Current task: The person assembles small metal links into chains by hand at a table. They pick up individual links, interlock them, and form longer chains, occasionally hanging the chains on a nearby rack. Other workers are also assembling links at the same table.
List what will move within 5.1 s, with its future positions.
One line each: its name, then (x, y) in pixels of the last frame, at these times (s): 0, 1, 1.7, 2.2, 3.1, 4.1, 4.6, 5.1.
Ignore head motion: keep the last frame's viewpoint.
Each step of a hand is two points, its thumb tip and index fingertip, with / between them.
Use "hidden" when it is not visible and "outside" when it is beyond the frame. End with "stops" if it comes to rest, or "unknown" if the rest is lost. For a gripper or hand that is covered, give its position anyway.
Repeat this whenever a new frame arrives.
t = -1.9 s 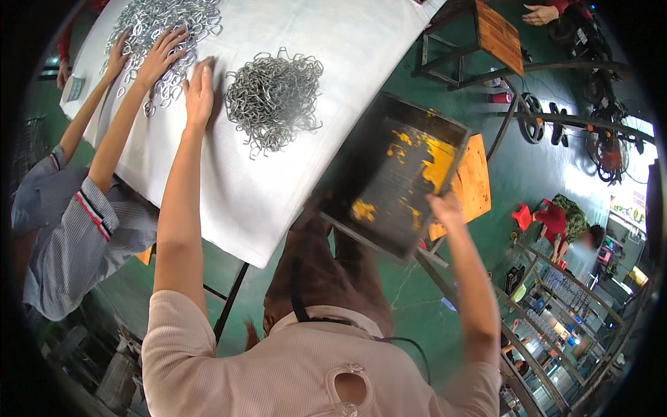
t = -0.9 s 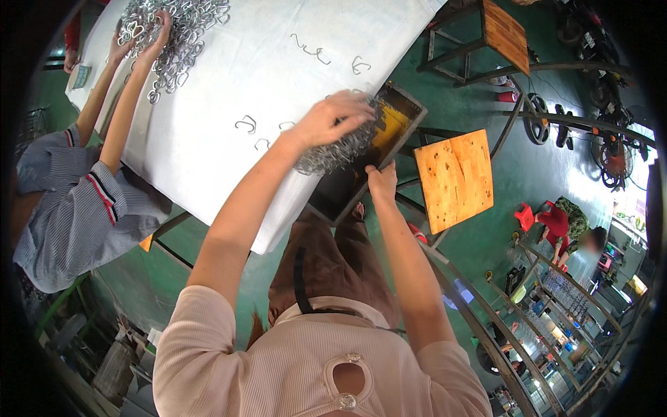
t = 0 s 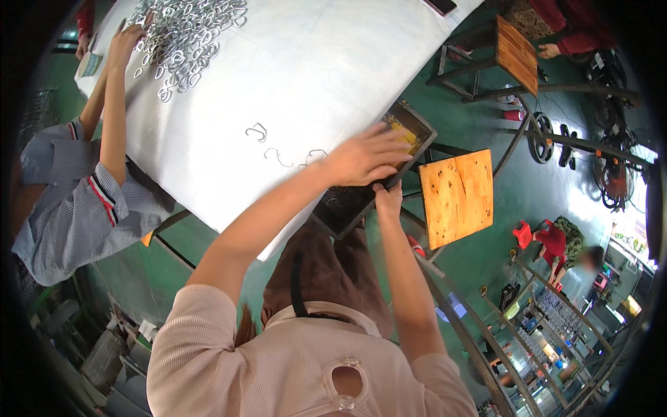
black plastic bin with yellow patch: (375, 173) (424, 199) outside hidden hidden hidden hidden hidden
small pile of dark wire hooks: (346, 195) (417, 207) outside outside hidden hidden hidden hidden
left hand: (381, 161)/(396, 144) (272, 136)/(273, 112) (241, 106)/(227, 95) unknown
right hand: (373, 184)/(394, 175) (460, 238)/(465, 223) outside unknown

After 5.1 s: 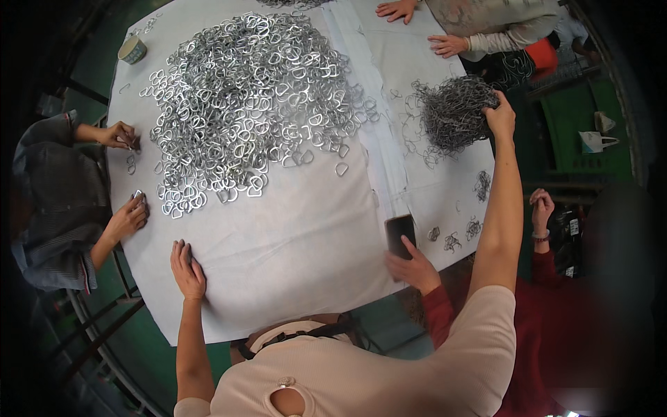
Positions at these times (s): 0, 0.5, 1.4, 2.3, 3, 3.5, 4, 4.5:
large tangled clump of dark wire hooks: (456, 113) (474, 112) (512, 97) (560, 189) (231, 319) (243, 293) (240, 291) (219, 308)
left hand: (191, 261)/(187, 245) (191, 261)/(187, 246) (193, 259)/(188, 243) (199, 247)/(194, 235) (215, 264)/(223, 253) (233, 245)/(253, 240) (230, 269)/(238, 254) (221, 275)/(227, 263)
right hand: (482, 110)/(490, 91) (502, 109)/(510, 92) (545, 99)/(559, 87) unknown

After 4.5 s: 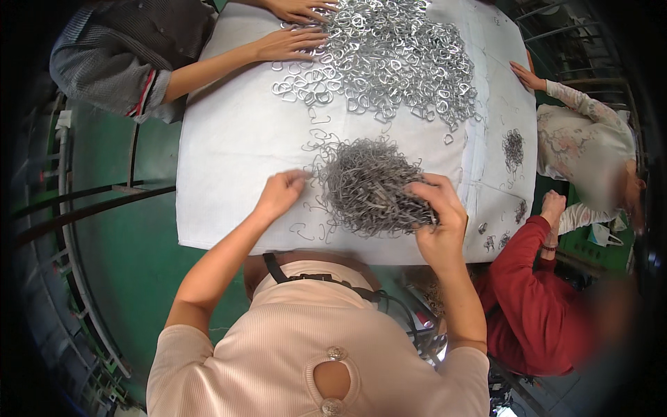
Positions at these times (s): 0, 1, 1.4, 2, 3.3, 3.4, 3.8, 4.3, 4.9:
large tangled clump of dark wire hooks: (375, 188) (383, 194) (374, 208) (356, 187) (351, 193) (350, 191) (349, 187) (358, 190) (375, 188)
left hand: (298, 180)/(306, 172) (238, 218)/(227, 195) (302, 185)/(315, 181) (314, 168)/(331, 170) (316, 161)/(326, 157) (317, 163)/(326, 158) (327, 167)/(335, 159) (330, 172)/(337, 159) (317, 169)/(325, 165)
right hand: (419, 216)/(410, 184) (435, 228)/(431, 203) (431, 239)/(429, 212) (401, 222)/(399, 199) (390, 225)/(395, 208) (386, 222)/(390, 205) (385, 218)/(384, 203) (389, 221)/(390, 203) (427, 221)/(424, 195)

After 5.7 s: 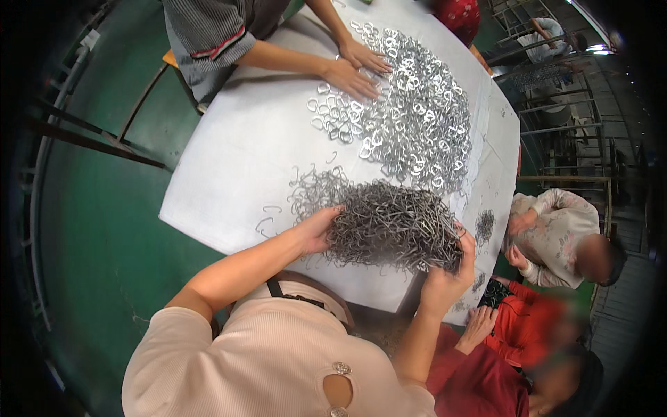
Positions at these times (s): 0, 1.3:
large tangled clump of dark wire hooks: (394, 225) (433, 222)
left hand: (347, 208)/(361, 211) (332, 203)/(339, 204)
right hand: (429, 249)/(449, 229) (478, 252)/(500, 231)

